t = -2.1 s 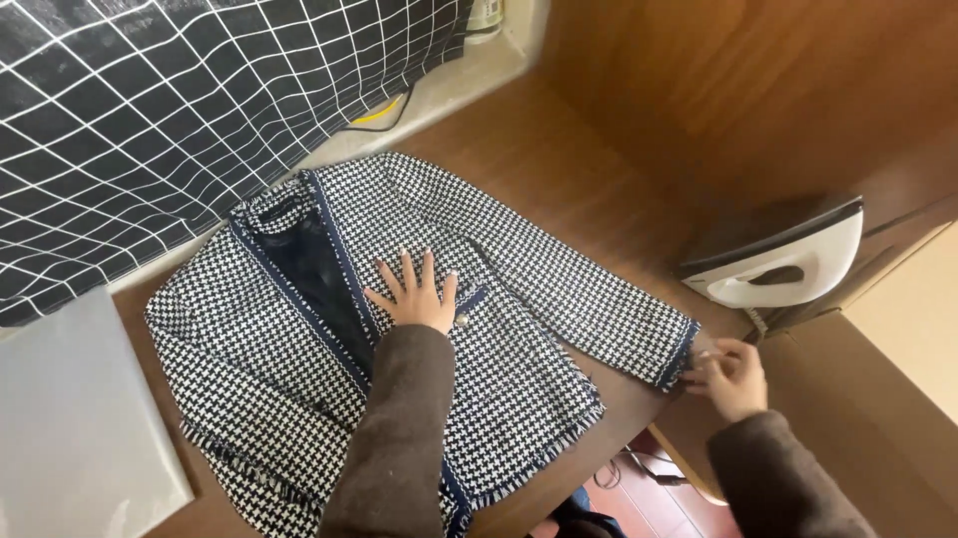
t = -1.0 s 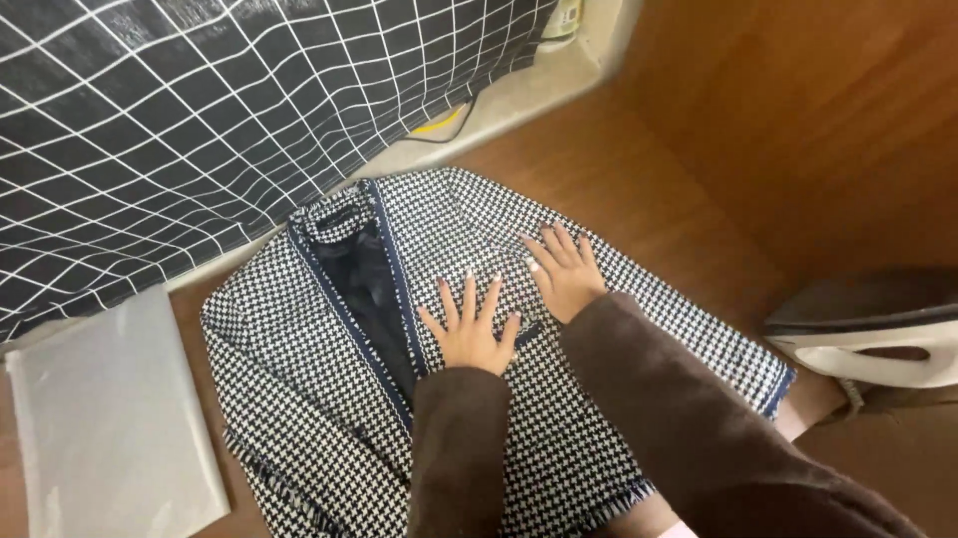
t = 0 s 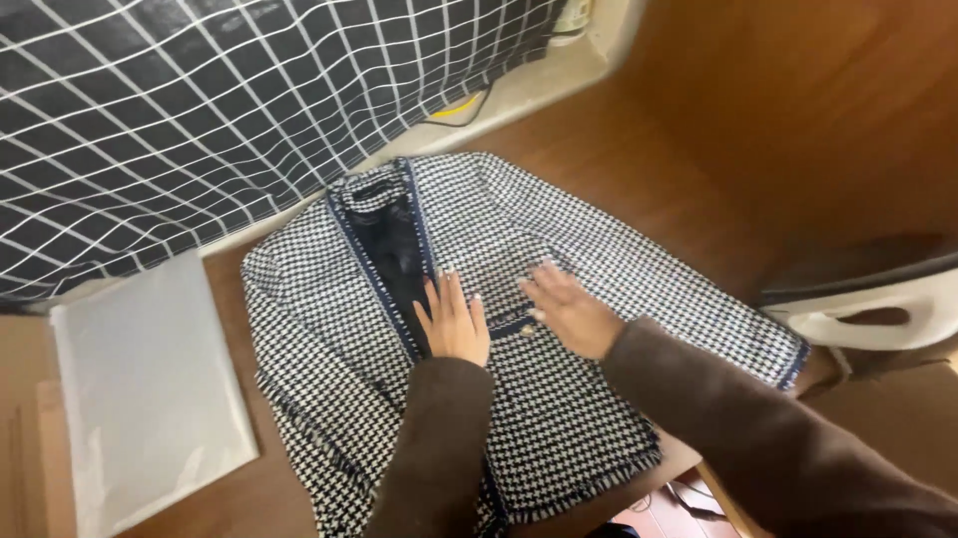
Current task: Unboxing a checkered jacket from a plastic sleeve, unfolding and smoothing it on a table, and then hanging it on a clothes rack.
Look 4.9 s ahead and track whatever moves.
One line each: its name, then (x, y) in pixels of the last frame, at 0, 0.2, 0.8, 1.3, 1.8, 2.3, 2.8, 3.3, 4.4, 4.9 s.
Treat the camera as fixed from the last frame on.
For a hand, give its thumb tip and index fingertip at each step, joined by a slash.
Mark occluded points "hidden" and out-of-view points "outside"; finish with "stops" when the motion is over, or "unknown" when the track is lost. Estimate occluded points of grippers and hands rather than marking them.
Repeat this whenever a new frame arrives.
black and white checkered jacket: (457, 336) (455, 335) (431, 325) (440, 335) (452, 331) (451, 341) (445, 345) (442, 340) (447, 374) (437, 396)
left hand: (475, 300)/(453, 272) (487, 312)/(450, 283) (474, 305)/(441, 276) (494, 312)/(471, 279) (498, 318)/(476, 286) (479, 319)/(457, 289) (482, 350)/(455, 316) (451, 332)/(440, 309) outside/(388, 516) outside/(429, 524)
right hand: (534, 311)/(521, 280) (478, 304)/(458, 279) (418, 201)/(420, 171) (513, 225)/(507, 200) (633, 293)/(624, 261) (499, 283)/(492, 249) (504, 305)/(483, 283) (470, 406)/(460, 360) (504, 449)/(494, 391) (444, 426)/(430, 384)

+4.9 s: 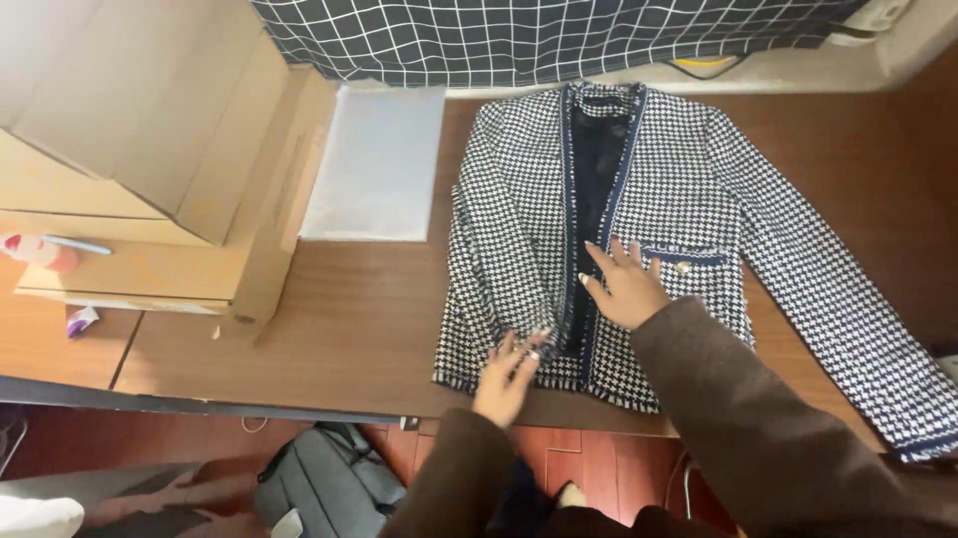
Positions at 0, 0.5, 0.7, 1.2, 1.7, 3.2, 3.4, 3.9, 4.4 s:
black and white checkered jacket: (599, 247) (595, 245) (586, 240) (584, 235) (579, 232) (598, 300) (600, 310) (596, 292) (592, 250)
left hand: (536, 355)/(544, 334) (458, 330)/(464, 325) (307, 324)/(345, 306) (323, 279)/(292, 263) (457, 204)/(453, 179) (501, 316)/(493, 278) (510, 324)/(498, 288) (547, 243)/(530, 207) (534, 164)/(526, 133)
right hand: (585, 279)/(587, 246) (546, 301)/(543, 265) (545, 300)/(546, 265) (537, 259)/(546, 254) (490, 239)/(478, 215) (630, 245)/(636, 215) (629, 268)/(634, 235) (641, 231)/(641, 200) (668, 158)/(690, 119)

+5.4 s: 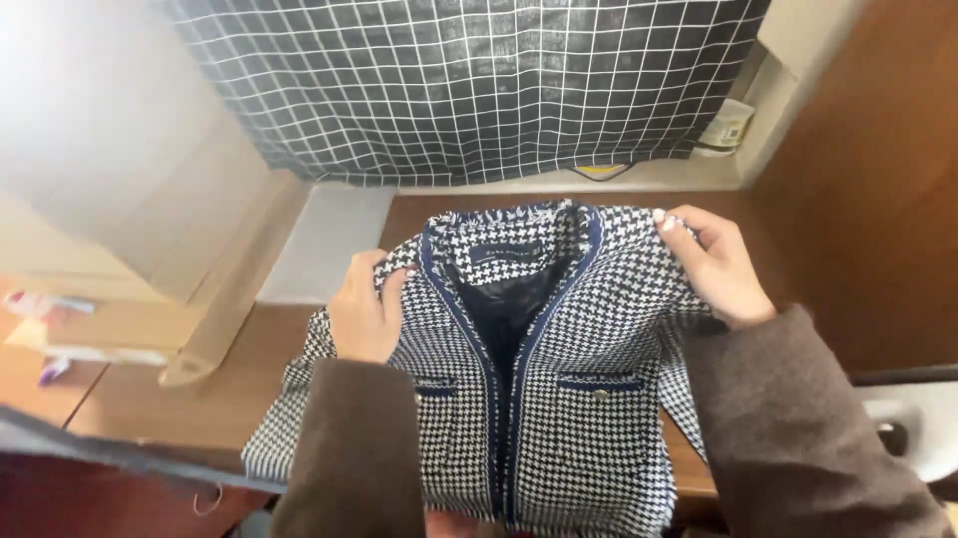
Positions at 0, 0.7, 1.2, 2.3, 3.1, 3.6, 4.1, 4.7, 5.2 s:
black and white checkered jacket: (509, 366) outside outside hidden hidden hidden hidden hidden hidden
left hand: (401, 270)/(386, 260) outside outside unknown
right hand: (664, 222)/(650, 230) (753, 445)/(705, 418) outside unknown

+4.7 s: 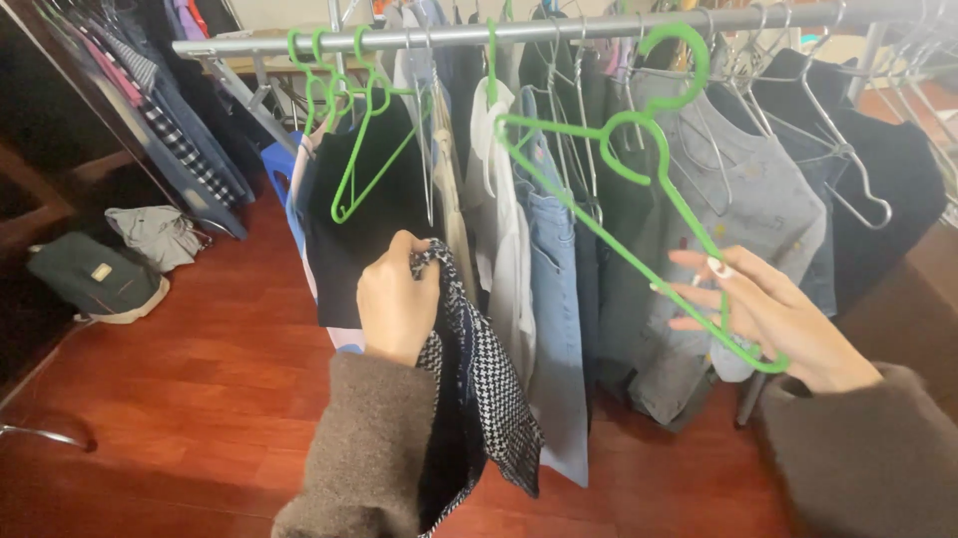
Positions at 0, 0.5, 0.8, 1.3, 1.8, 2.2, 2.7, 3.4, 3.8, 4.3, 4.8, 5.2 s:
black and white checkered jacket: (464, 389) (471, 414) (484, 403) (442, 355) (413, 334) (451, 387) (475, 397) (457, 407) (471, 402) (543, 381) (525, 378) (526, 366)
green plastic hanger: (644, 209) (679, 342) (608, 345) (545, 344) (538, 343) (580, 357) (561, 271) (543, 356) (437, 288) (484, 309) (516, 305) (533, 305)
left hand: (424, 264)/(421, 254) (402, 273)/(400, 269) (449, 279)/(443, 273) (474, 274)/(468, 259) (480, 307)/(477, 269) (430, 297)/(370, 280) (420, 264)/(372, 262) (413, 301)/(382, 304) (328, 297)/(290, 308) (377, 319)/(333, 336) (403, 315)/(369, 330) (421, 320)/(391, 331)
right hand: (720, 271)/(694, 277) (822, 400)/(792, 416) (718, 408)/(686, 419) (593, 417)/(566, 422) (579, 429)/(557, 447) (642, 436)/(619, 456) (594, 385)/(574, 397) (535, 353)/(528, 287) (616, 322)/(614, 300) (675, 261)/(678, 265) (662, 308)/(657, 299) (633, 309)/(643, 295)

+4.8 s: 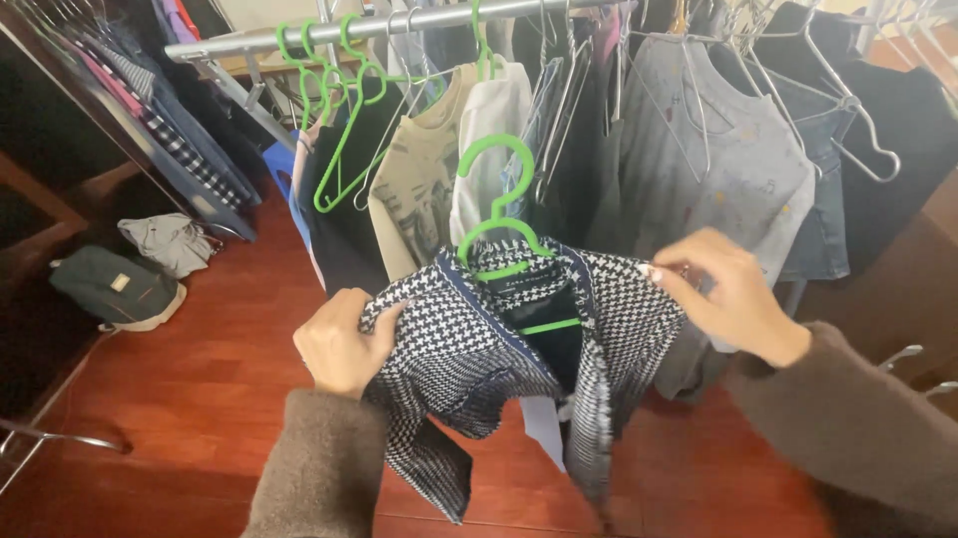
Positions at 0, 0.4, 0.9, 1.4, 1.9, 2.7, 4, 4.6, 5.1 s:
black and white checkered jacket: (524, 351) (523, 339) (547, 357) (542, 339) (637, 399) (600, 347) (493, 184) (503, 212) (482, 187)
green plastic hanger: (512, 281) (530, 280) (569, 261) (550, 279) (634, 329) (620, 273) (520, 55) (511, 70) (512, 67)
white shirt: (486, 164) (486, 164) (486, 164) (486, 164) (486, 164) (486, 164) (432, 126) (430, 135) (445, 157)
left hand: (403, 298)/(371, 314) (420, 302)/(391, 314) (404, 320)/(393, 289) (435, 297)/(422, 300) (528, 303)/(519, 291) (533, 171)/(526, 174) (472, 186)/(466, 158) (468, 170)/(463, 147) (470, 199)/(468, 182)
right hand: (655, 274)/(650, 265) (629, 278)/(639, 263) (688, 237)/(686, 237) (653, 278)/(664, 263) (731, 387)/(714, 328) (648, 379)/(636, 344) (495, 133)/(493, 112) (496, 133)/(501, 115) (494, 164)/(515, 135)

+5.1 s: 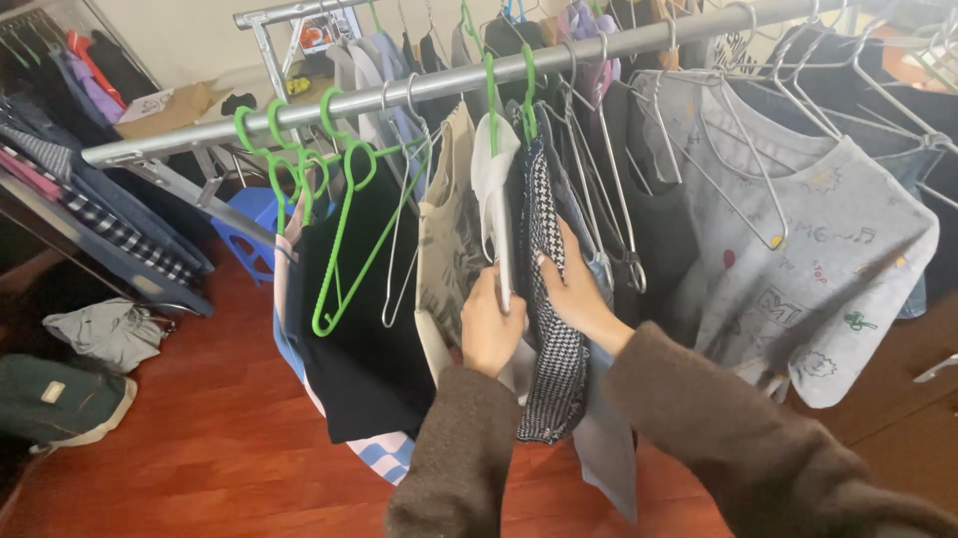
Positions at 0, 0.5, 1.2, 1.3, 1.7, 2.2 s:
black and white checkered jacket: (551, 299) (555, 311) (601, 349) (606, 344) (585, 351) (620, 359)
white shirt: (500, 269) (510, 330) (530, 340) (530, 344) (525, 351) (561, 325)
left hand: (512, 294)/(504, 271) (526, 297)/(506, 257) (537, 367)/(530, 354) (528, 375)/(519, 363) (528, 406)/(520, 391) (605, 403)/(608, 379)
right hand: (543, 254)/(558, 214) (543, 284)/(560, 233) (645, 393)/(643, 378) (646, 399)/(645, 370) (610, 443)/(607, 399) (769, 388)/(755, 425)

